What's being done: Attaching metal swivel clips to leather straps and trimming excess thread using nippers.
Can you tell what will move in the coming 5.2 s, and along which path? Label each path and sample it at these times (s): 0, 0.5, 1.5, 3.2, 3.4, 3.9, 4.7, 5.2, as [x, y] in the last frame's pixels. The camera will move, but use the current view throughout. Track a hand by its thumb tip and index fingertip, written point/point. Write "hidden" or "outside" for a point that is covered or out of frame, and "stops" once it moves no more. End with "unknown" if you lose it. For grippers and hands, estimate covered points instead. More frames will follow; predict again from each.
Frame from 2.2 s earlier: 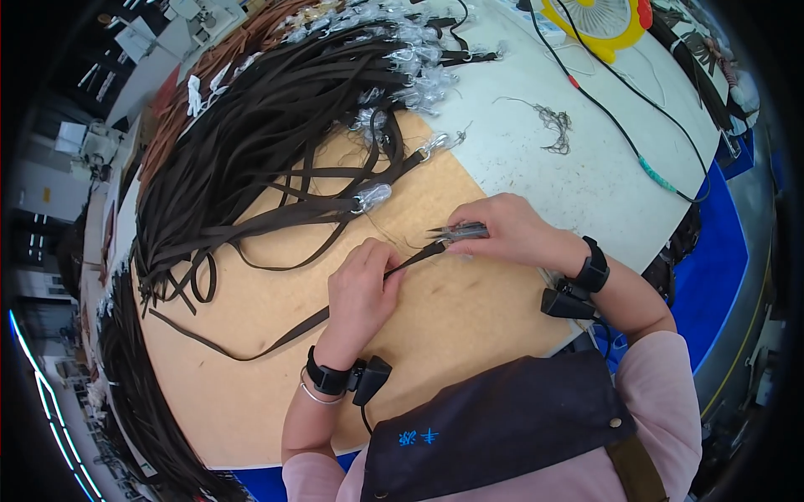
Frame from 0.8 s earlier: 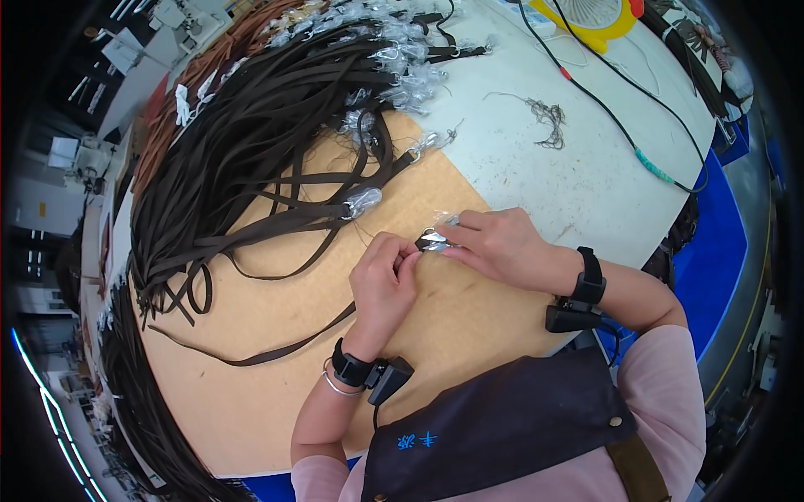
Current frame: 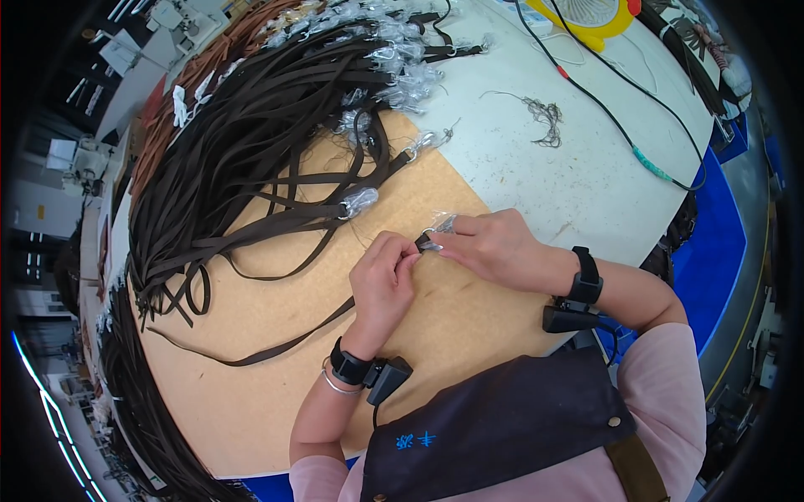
metal thread nippers: [433, 243] [429, 249] [447, 230] [477, 214] [460, 224] [431, 240] [439, 227] [422, 254]
dark leather strap with swivel clip: [317, 329] [314, 330] [284, 310] [318, 359] stops
dark leather strap with swivel clip: [232, 238] [232, 238] [232, 238] [269, 318] [259, 332] [256, 345] [260, 344] [262, 344]
left hand: [410, 255]/[409, 253] [405, 253]/[402, 251] [356, 221]/[357, 219] [254, 323]/[242, 329] [246, 339]/[237, 338] [417, 279]/[396, 264] [406, 275]/[393, 256] [402, 271]/[398, 268]
right hand: [446, 256]/[440, 240] [442, 260]/[437, 242] [453, 234]/[438, 217] [476, 232]/[476, 214] [461, 241]/[463, 227] [427, 256]/[428, 242] [433, 247]/[436, 231] [437, 272]/[433, 250]

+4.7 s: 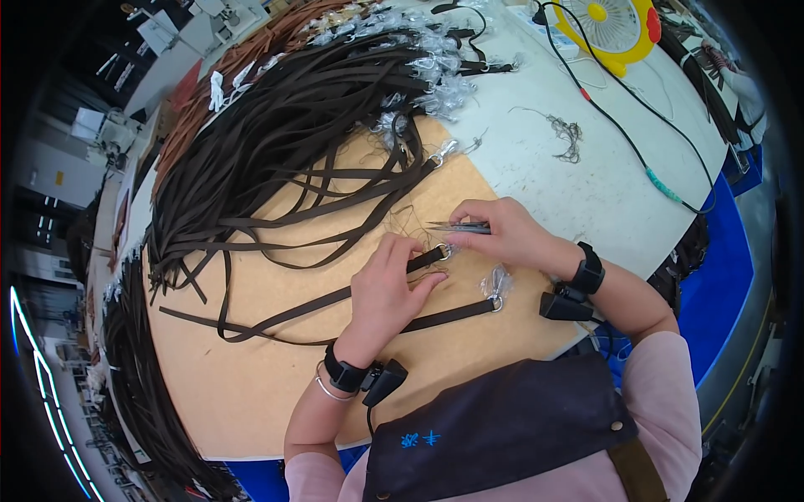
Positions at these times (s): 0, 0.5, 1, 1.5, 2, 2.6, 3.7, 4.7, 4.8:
metal thread nippers: [462, 227] [444, 251] [444, 250] [441, 252] [456, 243] [441, 249] [490, 221] stops
dark leather strap with swivel clip: [279, 319] [282, 318] [283, 317] [285, 316] [288, 314] [287, 315] [296, 325] stops
left hand: [427, 269]/[417, 250] [423, 266]/[420, 262] [424, 265]/[421, 262] [424, 264]/[421, 261] [363, 254]/[358, 240] [424, 255]/[420, 252] [440, 270]/[427, 250] [448, 256]/[441, 244] [450, 258]/[443, 246]
right hand: [455, 245]/[458, 231] [457, 268]/[454, 248] [456, 265]/[453, 247] [459, 265]/[452, 250] [456, 252]/[449, 238] [453, 261]/[451, 247] [478, 237]/[478, 222] stops

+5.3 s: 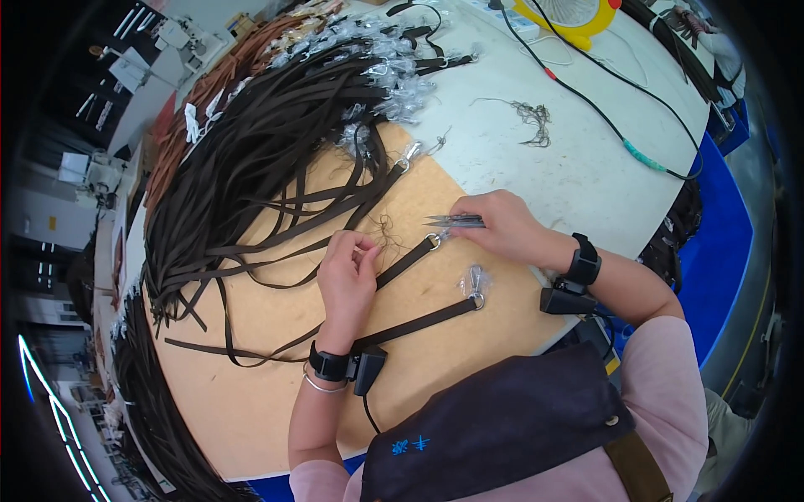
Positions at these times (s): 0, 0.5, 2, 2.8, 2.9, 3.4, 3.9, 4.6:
metal thread nippers: [459, 221] [457, 221] [429, 244] [423, 245] [423, 245] [451, 235] [440, 241] [444, 136]
dark leather strap with swivel clip: [291, 345] [291, 346] [287, 346] [288, 351] [287, 352] [277, 360] [255, 377] [255, 377]
bunch of dark leather straps with clips: hidden hidden hidden hidden hidden [297, 240] [297, 240] [275, 272]
tangle of loose thread: [386, 233] [386, 233] [386, 233] [386, 233] [386, 233] [386, 233] [386, 233] [439, 130]
left hand: [378, 249]/[370, 244] [432, 249]/[427, 242] [408, 251]/[407, 249] [405, 243]/[405, 246] [405, 244]/[405, 247] [352, 272]/[355, 247] [352, 269]/[360, 235] [315, 275]/[306, 260]
right hand: [452, 231]/[457, 224] [455, 233]/[458, 222] [444, 255]/[450, 247] [441, 255]/[447, 248] [442, 254]/[450, 248] [452, 248]/[450, 231] [443, 267]/[435, 260] [466, 141]/[445, 128]

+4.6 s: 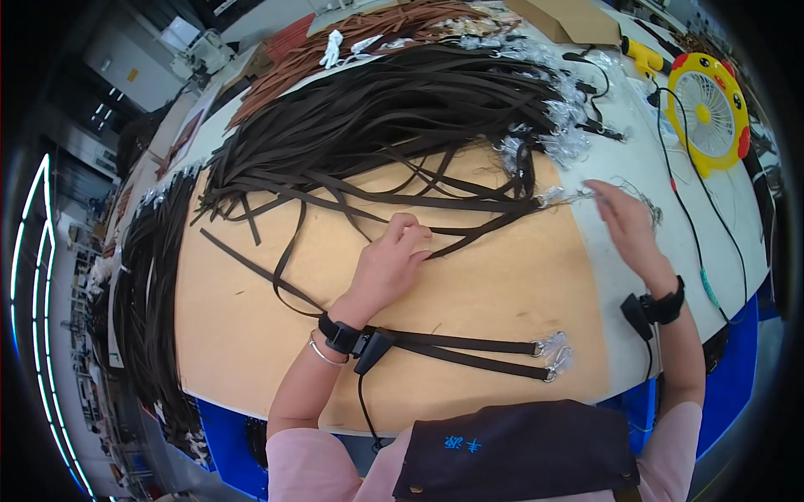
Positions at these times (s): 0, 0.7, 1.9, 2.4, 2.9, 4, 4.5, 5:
metal thread nippers: [588, 193] [526, 241] [512, 171] [504, 197] [555, 219] [562, 186] [592, 186] [537, 143]
bunch of dark leather straps with clips: [427, 231] [422, 306] [421, 264] [435, 275] [459, 263] [448, 182] [412, 231] [450, 206]
tangle of loose thread: [603, 191] [625, 186] [625, 186] [625, 186] hidden hidden hidden hidden
left hand: [418, 250]/[420, 233] [390, 351]/[364, 353] [470, 292]/[479, 277] [503, 326]/[513, 318] [509, 279]/[524, 263] [488, 194]/[504, 157] [428, 258]/[455, 240] [507, 202]/[501, 171]
right hand: [602, 207]/[592, 187] [532, 247]/[520, 234] [510, 181]/[517, 169] [505, 191]/[524, 214] [558, 216]/[564, 237] [549, 184]/[552, 203] [589, 187]/[586, 192] [544, 142]/[543, 157]

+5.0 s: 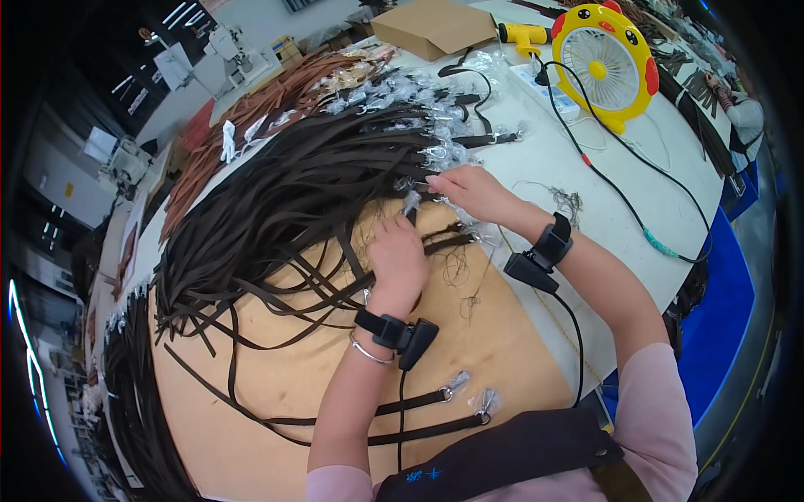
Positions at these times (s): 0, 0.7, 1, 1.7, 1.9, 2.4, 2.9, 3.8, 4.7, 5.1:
metal thread nippers: [425, 184] [434, 173] [436, 165] [449, 183] [444, 182] [456, 161] [441, 188] [408, 234] [473, 216] [433, 241]
bunch of dark leather straps with clips: [345, 291] [349, 296] [353, 301] [354, 305] [356, 301] [363, 304] [357, 296] [358, 333] [334, 282] [346, 318]
left hand: [417, 250]/[401, 223] [416, 269]/[423, 246] [420, 287]/[433, 261] [431, 290]/[442, 268] [435, 286]/[449, 262] [443, 322]/[469, 305] [421, 280]/[427, 248] [429, 351]/[450, 322] [414, 256]/[409, 221] [366, 279]/[355, 269]
right hand: [429, 182]/[437, 194] [431, 183]/[444, 181] [431, 175]/[443, 170] [433, 199]/[450, 194] [427, 198]/[445, 195] [438, 171]/[455, 173] [441, 191]/[442, 189] [409, 228]/[435, 233] [462, 235]/[469, 219] [431, 250]/[429, 227]

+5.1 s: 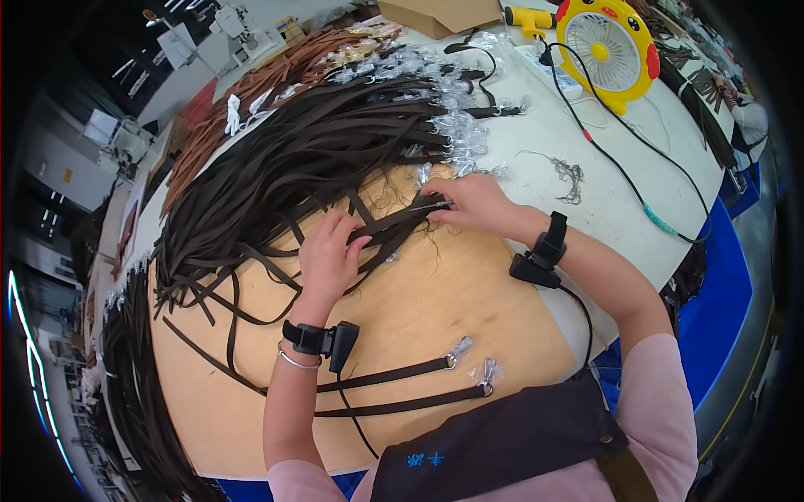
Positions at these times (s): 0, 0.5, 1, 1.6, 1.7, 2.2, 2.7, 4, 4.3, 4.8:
metal thread nippers: [435, 206] [534, 89] [458, 283] [461, 284] [461, 280] [523, 226] [475, 252] [467, 266] [465, 263] [468, 291]
dark leather strap with swivel clip: [299, 255] [295, 132] [297, 326] [323, 321] [323, 329] [322, 328] [321, 330] [328, 322] stops
left hand: [368, 240]/[357, 231] [126, 254]/[138, 265] [162, 345]/[154, 347] [445, 296]/[440, 281] [443, 295]/[437, 282] [430, 292]/[428, 283] [419, 309]/[422, 305] [454, 283]/[448, 280] [458, 293]/[450, 290] [449, 285]/[443, 285]
right hand: [433, 214]/[431, 192] [524, 95]/[518, 76] [472, 276]/[459, 258] [464, 294]/[462, 279] [461, 288]/[460, 280] [509, 229]/[510, 226] [466, 273]/[479, 271] [460, 289]/[464, 278] [459, 284]/[463, 276] [482, 302]/[477, 284]

